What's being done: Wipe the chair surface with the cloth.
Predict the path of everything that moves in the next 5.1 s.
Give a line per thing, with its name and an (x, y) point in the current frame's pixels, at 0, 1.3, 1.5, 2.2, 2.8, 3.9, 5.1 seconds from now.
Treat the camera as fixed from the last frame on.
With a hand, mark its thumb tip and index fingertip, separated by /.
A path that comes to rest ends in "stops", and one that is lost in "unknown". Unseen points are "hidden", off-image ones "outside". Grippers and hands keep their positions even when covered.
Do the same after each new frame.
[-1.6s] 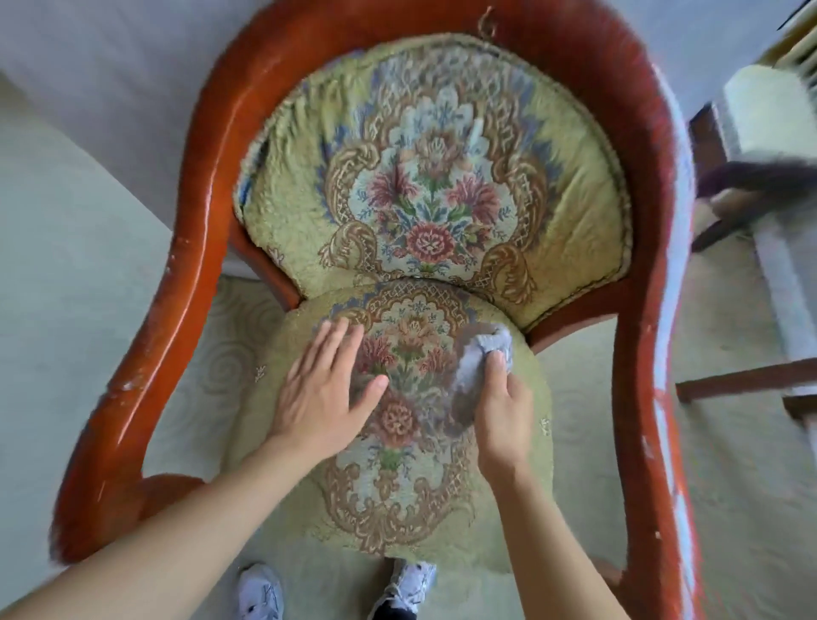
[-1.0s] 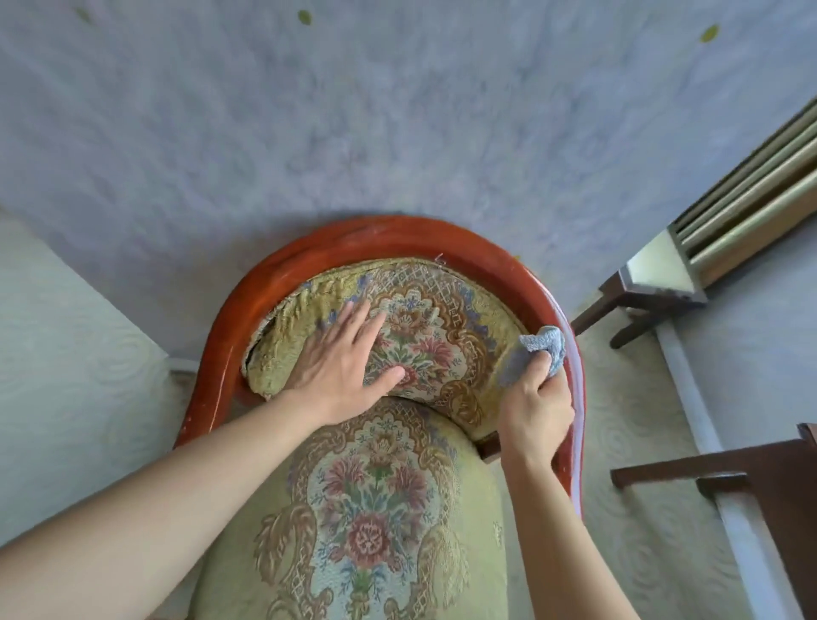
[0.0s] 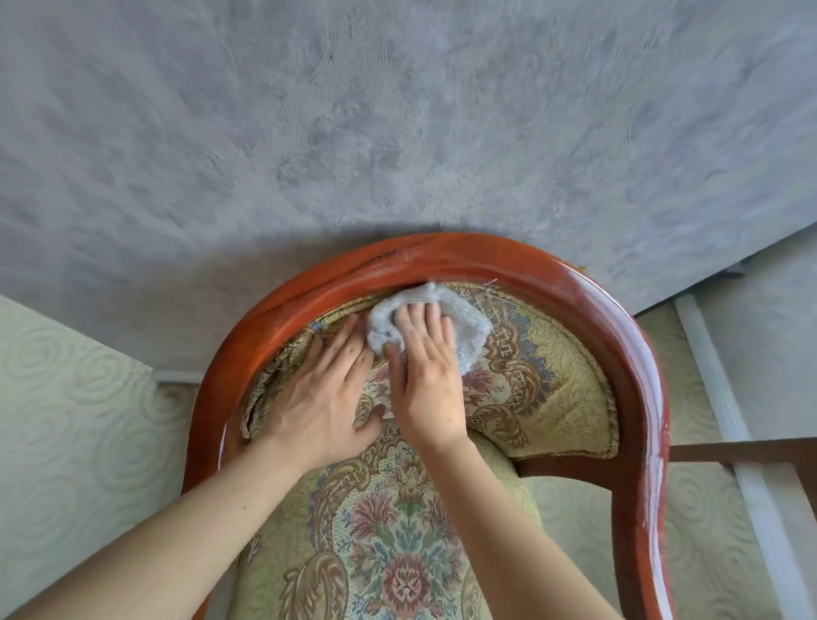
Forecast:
gray cleaning cloth: (430, 322) (507, 324) (560, 352) (492, 308) (518, 326) outside outside
left hand: (380, 410)/(369, 336) (382, 403)/(370, 329) (379, 402)/(370, 327) (381, 409)/(371, 331) (384, 402)/(373, 330) outside outside
right hand: (395, 341)/(404, 308) (498, 351)/(510, 313) (543, 369)/(560, 340) (485, 330)/(504, 298) (506, 344)/(523, 308) outside outside

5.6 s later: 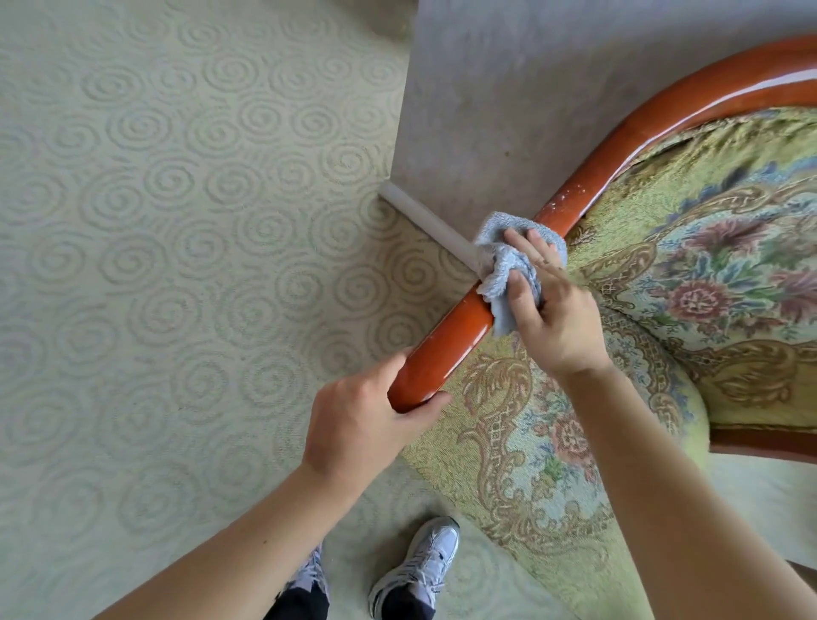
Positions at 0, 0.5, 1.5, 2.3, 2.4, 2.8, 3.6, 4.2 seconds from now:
gray cleaning cloth: (517, 262) (503, 283) (657, 118) outside outside (727, 78) (776, 65) outside
left hand: (452, 396)/(419, 371) (475, 360)/(450, 336) (568, 243)/(524, 241) (568, 238)/(526, 246) (569, 237)/(527, 246) (570, 234)/(529, 248) (575, 233)/(533, 244) (581, 229)/(541, 240)
right hand: (515, 269)/(509, 232) (500, 301)/(486, 261) (628, 144)/(617, 126) outside outside (686, 104)/(709, 71) (728, 85)/(756, 55) outside

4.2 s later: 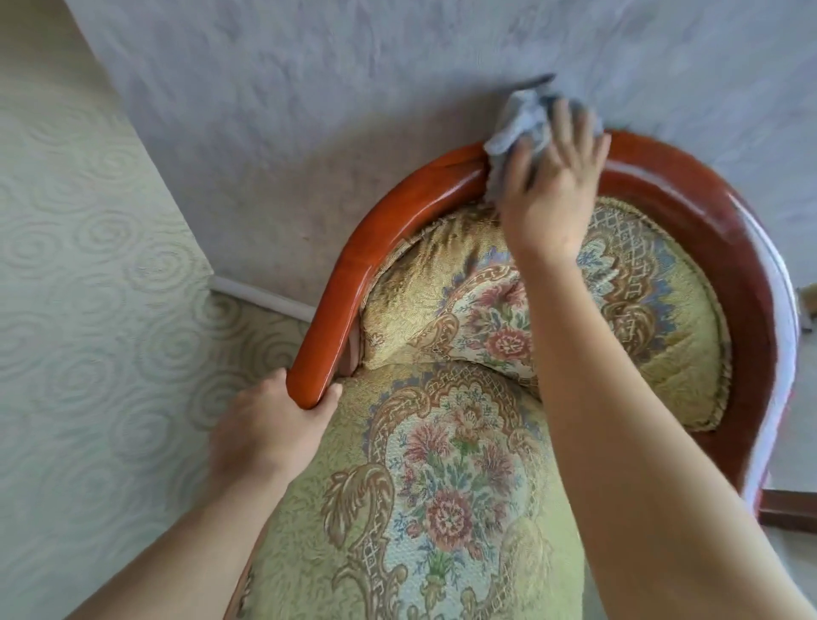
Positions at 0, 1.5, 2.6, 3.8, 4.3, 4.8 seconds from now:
gray cleaning cloth: (539, 134) (348, 276) (353, 293) outside (785, 253) (776, 239)
left hand: (340, 373)/(303, 399) (339, 377)/(302, 403) (340, 378)/(299, 399) (640, 186)/(581, 131) (624, 198)/(569, 152) (621, 197)/(572, 152)
right hand: (534, 139)/(542, 116) (335, 306)/(326, 267) (343, 303)/(346, 288) outside (759, 222)/(768, 209) (739, 239)/(760, 210)

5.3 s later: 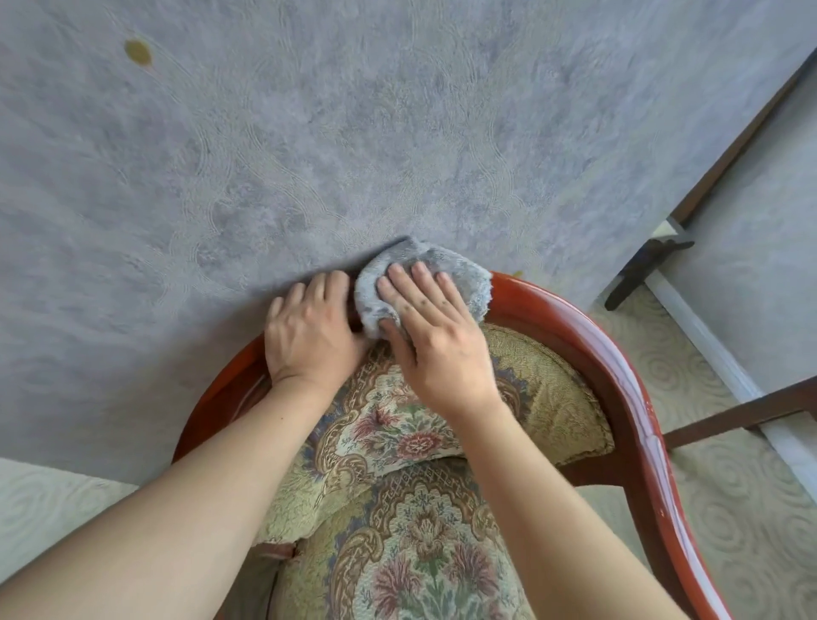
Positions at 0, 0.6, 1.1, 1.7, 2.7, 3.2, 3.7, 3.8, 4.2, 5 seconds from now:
gray cleaning cloth: (421, 284) (592, 328) (634, 389) (579, 313) (718, 516) (654, 477) (684, 547) (663, 494) outside outside
left hand: (380, 315)/(339, 301) (404, 319)/(336, 307) (403, 316)/(334, 305) (390, 322)/(343, 281) (671, 472)/(630, 394) (671, 472)/(627, 400) (677, 485)/(626, 406) (671, 487)/(628, 406) (687, 489)/(631, 409) (687, 491)/(637, 409)
right hand: (392, 314)/(391, 276) (559, 319)/(580, 292) (604, 406)/(625, 374) (548, 323)/(559, 291) (730, 518)/(698, 525) (667, 476)/(674, 456) (694, 523)/(680, 543) (677, 479)/(660, 496) outside outside

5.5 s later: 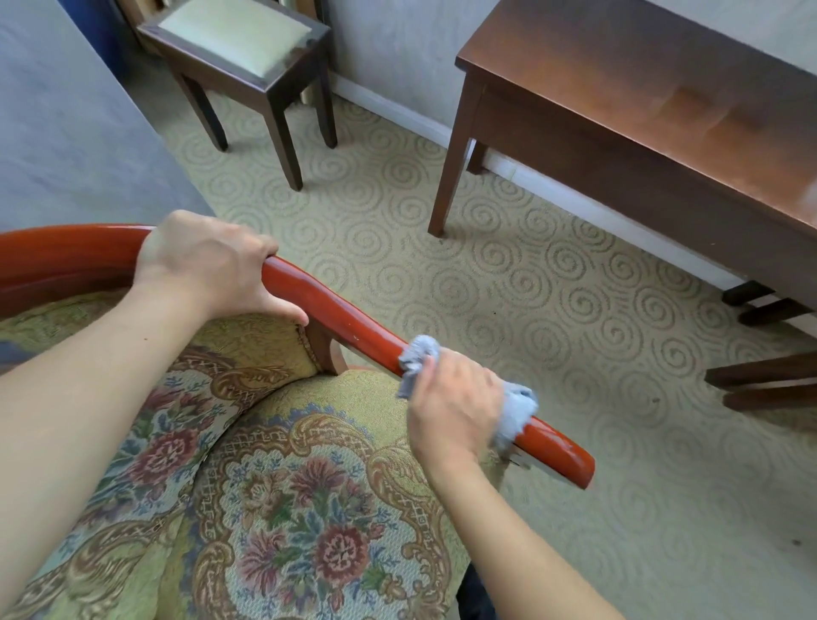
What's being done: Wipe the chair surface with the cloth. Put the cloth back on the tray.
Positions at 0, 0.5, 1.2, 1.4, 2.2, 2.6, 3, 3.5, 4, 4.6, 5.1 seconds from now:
gray cleaning cloth: (453, 384) (418, 354) (317, 290) (378, 336) (378, 337) (526, 416) (398, 347) (483, 395) (520, 416) (729, 463) hidden
left hand: (325, 313)/(255, 274) (318, 324)/(264, 275) (280, 263)/(258, 265) (319, 316)/(266, 268) (320, 325)/(269, 273) (323, 317)/(249, 274) (320, 320)/(259, 274) (321, 323)/(255, 273) (322, 323)/(267, 268) (712, 437)/(693, 405) unknown
right hand: (436, 359)/(435, 374) (425, 358)/(429, 355) (281, 248)/(287, 274) (382, 324)/(391, 345) (373, 306)/(365, 327) (541, 409)/(534, 436) (379, 325)/(378, 337) (491, 391)/(501, 416) (515, 396)/(513, 423) (780, 428)/(710, 417) unknown

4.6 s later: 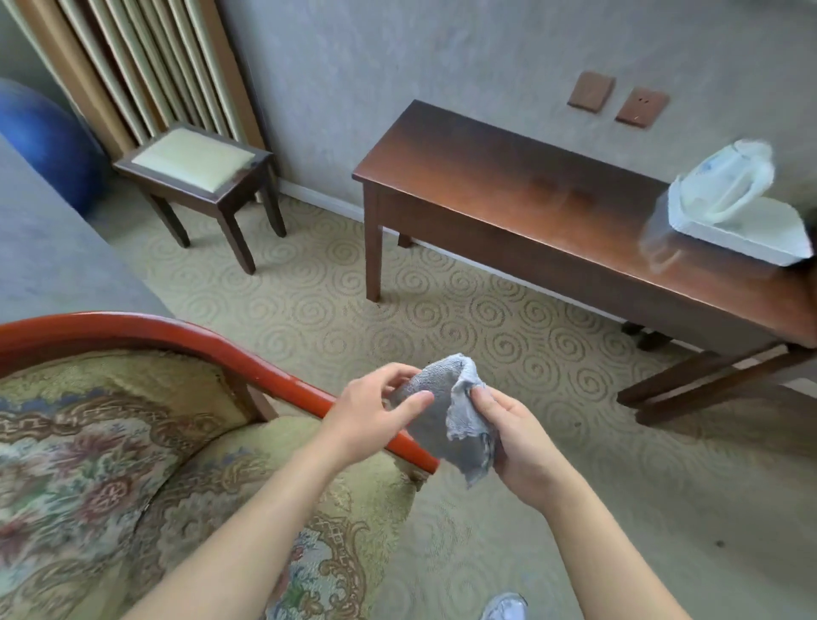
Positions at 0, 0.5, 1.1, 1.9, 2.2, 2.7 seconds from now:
gray cleaning cloth: (449, 414) outside outside outside outside (785, 222)
left hand: (431, 398)/(428, 383) outside outside outside outside (776, 229)/(768, 208)
right hand: (473, 389)/(447, 391) outside outside outside outside (799, 227)/(796, 212)

